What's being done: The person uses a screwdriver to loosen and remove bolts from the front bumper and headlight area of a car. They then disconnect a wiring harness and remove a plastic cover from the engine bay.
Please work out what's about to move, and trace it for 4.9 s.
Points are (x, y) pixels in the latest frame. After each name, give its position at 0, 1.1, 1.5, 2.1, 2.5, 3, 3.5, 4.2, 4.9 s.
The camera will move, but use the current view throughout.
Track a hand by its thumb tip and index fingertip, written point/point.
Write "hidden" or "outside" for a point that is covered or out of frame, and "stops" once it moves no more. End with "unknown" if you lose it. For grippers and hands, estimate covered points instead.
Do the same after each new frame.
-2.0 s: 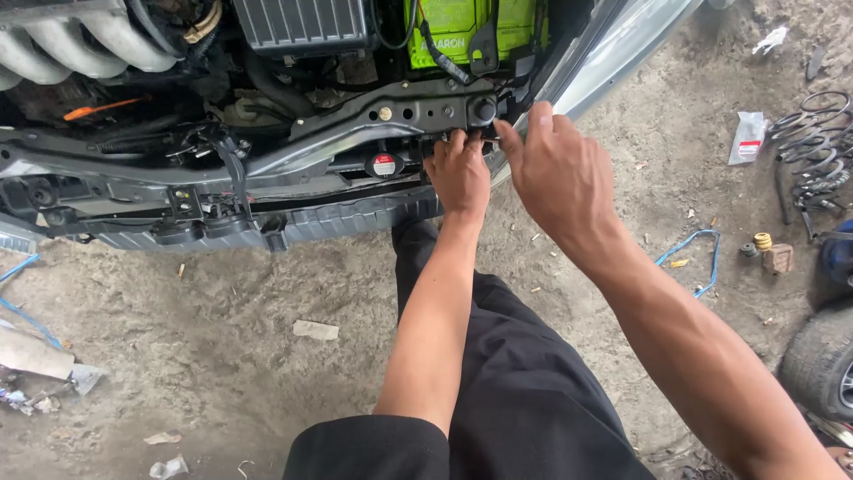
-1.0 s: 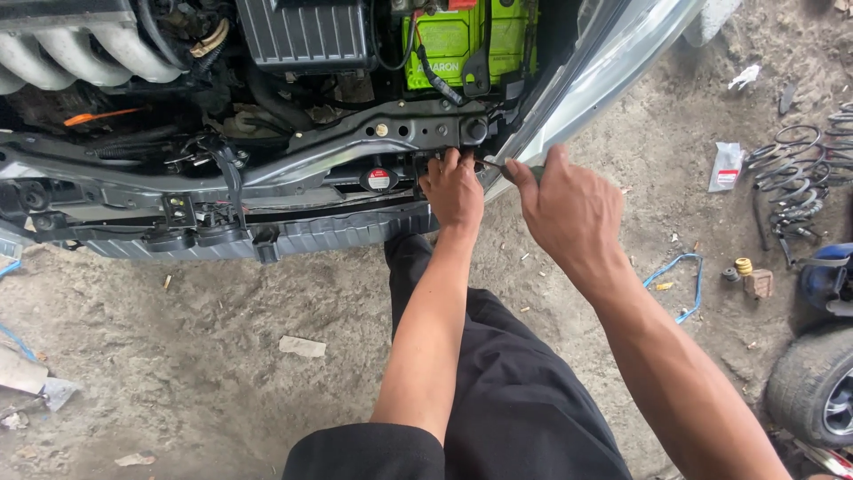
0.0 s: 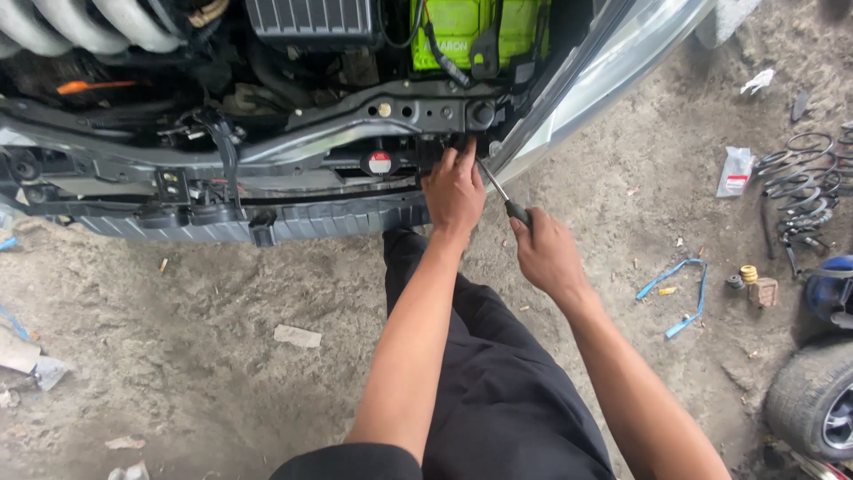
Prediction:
green-handled screwdriver: (510, 205) (448, 222) (447, 218) (450, 217) (458, 218) (452, 216) (454, 217) (455, 218) (440, 216)
left hand: (472, 165)/(473, 142) (447, 155)/(449, 148) (446, 151)/(447, 145) (450, 153)/(448, 148) (452, 148)/(451, 147) (453, 144)/(452, 146) (455, 141)/(453, 146) (456, 143)/(450, 151) (432, 160)/(434, 155)
right hand: (514, 221)/(522, 219) (448, 239)/(437, 243) (452, 233)/(437, 234) (459, 232)/(449, 243) (472, 234)/(441, 238) (448, 238)/(457, 245) (469, 232)/(439, 237) (470, 232)/(443, 237) (445, 233)/(439, 237)

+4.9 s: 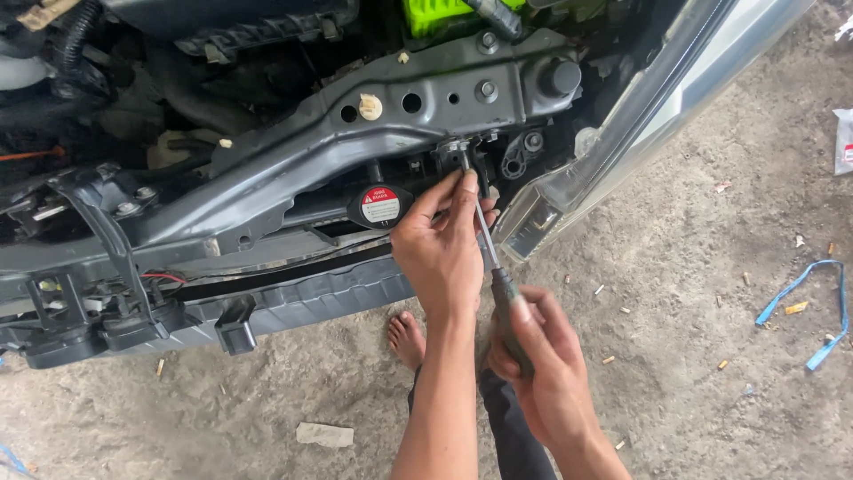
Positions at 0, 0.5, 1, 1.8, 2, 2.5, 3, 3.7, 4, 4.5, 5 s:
green-handled screwdriver: (498, 276) (493, 272) (497, 271) (490, 276) (487, 283) (483, 278) (481, 277) (485, 277) (486, 278) (481, 280) (492, 279)
left hand: (470, 176)/(470, 169) (472, 170)/(462, 167) (472, 171)/(463, 165) (471, 177)/(460, 169) (465, 184)/(456, 175) (461, 178)/(474, 178) (464, 165)/(466, 165) (467, 155)/(466, 160) (468, 152)/(467, 158) stops
right hand: (516, 307)/(504, 312) (494, 309)/(504, 320) (530, 290)/(489, 302) (514, 300)/(484, 330) (510, 310)/(493, 342) (478, 322)/(494, 324) (507, 304)/(475, 322) (510, 301)/(474, 319) (498, 310)/(493, 328) (507, 301)/(477, 335) (494, 313)/(507, 318)

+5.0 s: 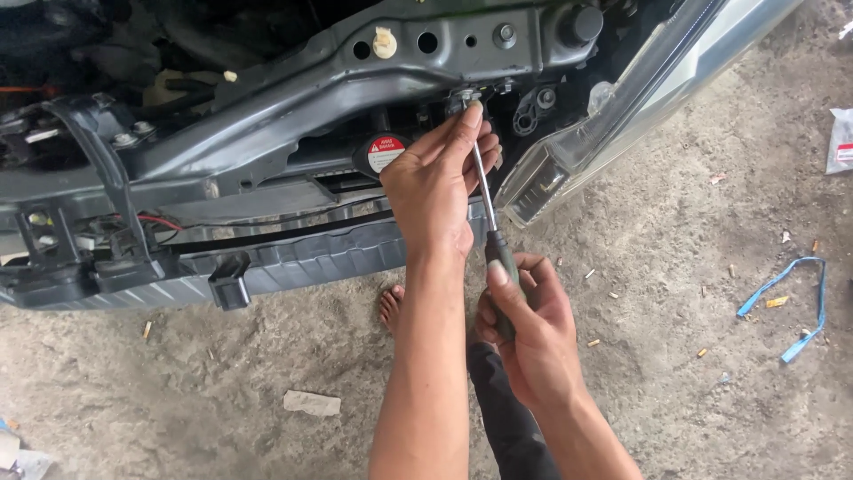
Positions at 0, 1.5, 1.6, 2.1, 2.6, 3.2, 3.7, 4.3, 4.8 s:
green-handled screwdriver: (494, 240) outside outside outside outside outside outside outside outside
left hand: (478, 112)/(475, 110) outside (2, 238)/outside outside outside outside outside outside outside
right hand: (495, 272)/(507, 279) outside outside outside outside outside outside outside outside

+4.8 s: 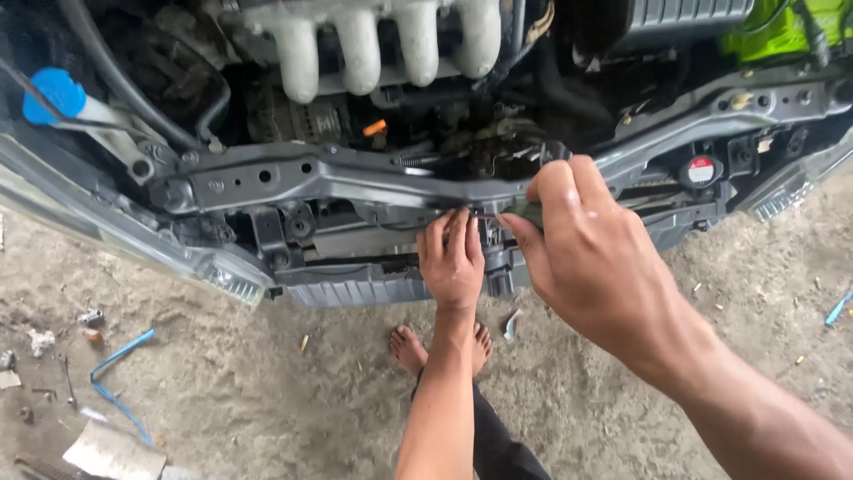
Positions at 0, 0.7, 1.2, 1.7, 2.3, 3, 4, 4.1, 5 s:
green-handled screwdriver: (525, 213) (518, 211) (513, 206) (516, 223) (471, 273) (301, 297) (308, 301) (312, 299) (316, 299)
left hand: (473, 219)/(467, 210) (470, 218)/(467, 208) (467, 218)/(465, 207) (469, 218)/(465, 207) (460, 232)/(454, 211) (279, 221)/(289, 213) stops
right hand: (508, 220)/(539, 207) (504, 217)/(526, 208) (480, 206)/(526, 193) (508, 238)/(536, 226) (460, 294)/(493, 288) (293, 336)/(314, 322) (302, 331)/(311, 321) (294, 338)/(324, 325) (302, 331)/(326, 319)

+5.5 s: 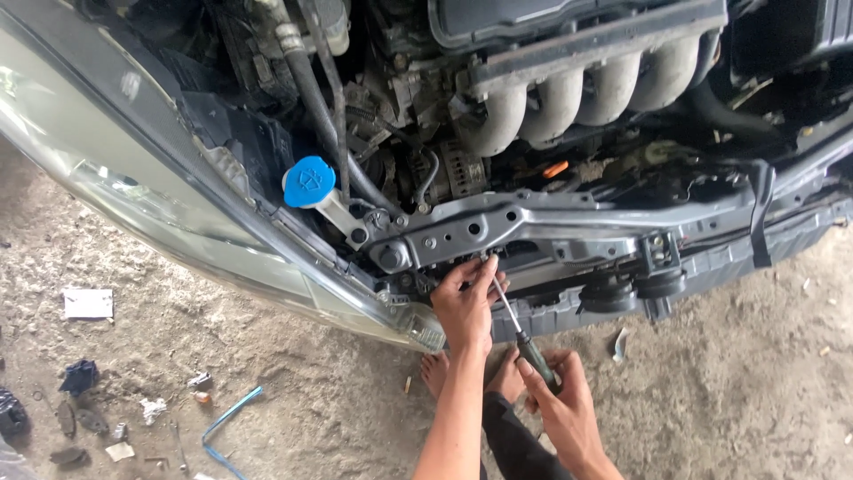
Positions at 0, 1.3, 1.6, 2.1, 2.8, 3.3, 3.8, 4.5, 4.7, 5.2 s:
green-handled screwdriver: (522, 339) (520, 336) (519, 337) (509, 338) (489, 350) (486, 346) stops
left hand: (493, 259)/(492, 261) (492, 259)/(485, 258) (491, 259)/(484, 257) (489, 260)/(480, 257) (459, 283)/(454, 274) stops
right hand: (524, 366)/(538, 369) (532, 358)/(519, 362) (523, 365)/(530, 359) (532, 356)/(503, 367) (497, 369)/(482, 371) (489, 379)/(503, 371) (489, 377)/(497, 375) (496, 367)/(482, 372) (497, 371)/(488, 379) (503, 364)/(484, 383)

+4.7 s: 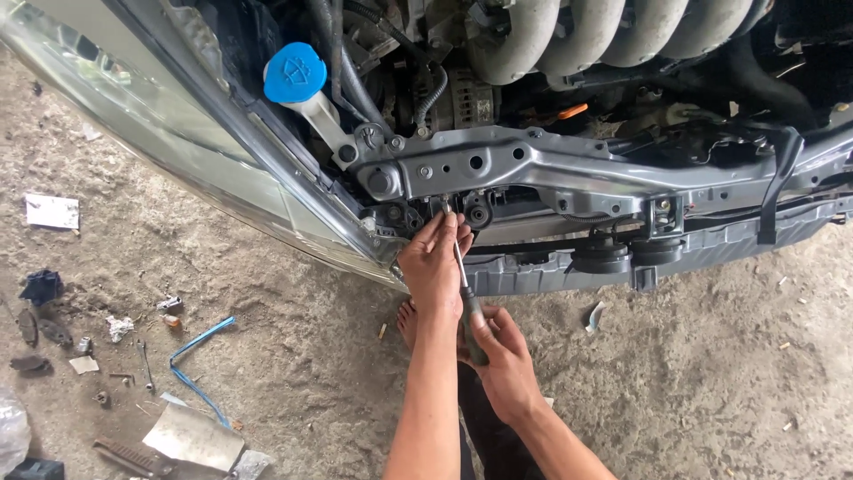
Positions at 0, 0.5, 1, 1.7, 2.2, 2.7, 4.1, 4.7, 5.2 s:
green-handled screwdriver: (467, 293) (466, 292) (469, 296) (456, 310) (441, 297) (442, 296) (492, 285) (437, 240) (420, 242)
left hand: (453, 217)/(451, 209) (450, 216)/(449, 209) (447, 225)/(443, 217) (431, 216)/(428, 223) (428, 229)/(440, 240) (437, 239)/(444, 237) (431, 233)/(436, 250) (405, 213)/(415, 208) (403, 214)/(412, 208)
right hand: (476, 317)/(467, 324) (484, 311)/(462, 328) (489, 313)/(465, 335) (461, 319)/(455, 325) (445, 324)/(448, 326) (452, 328)/(454, 332) (514, 319)/(519, 297) (456, 266)/(457, 221) (433, 264)/(430, 230)

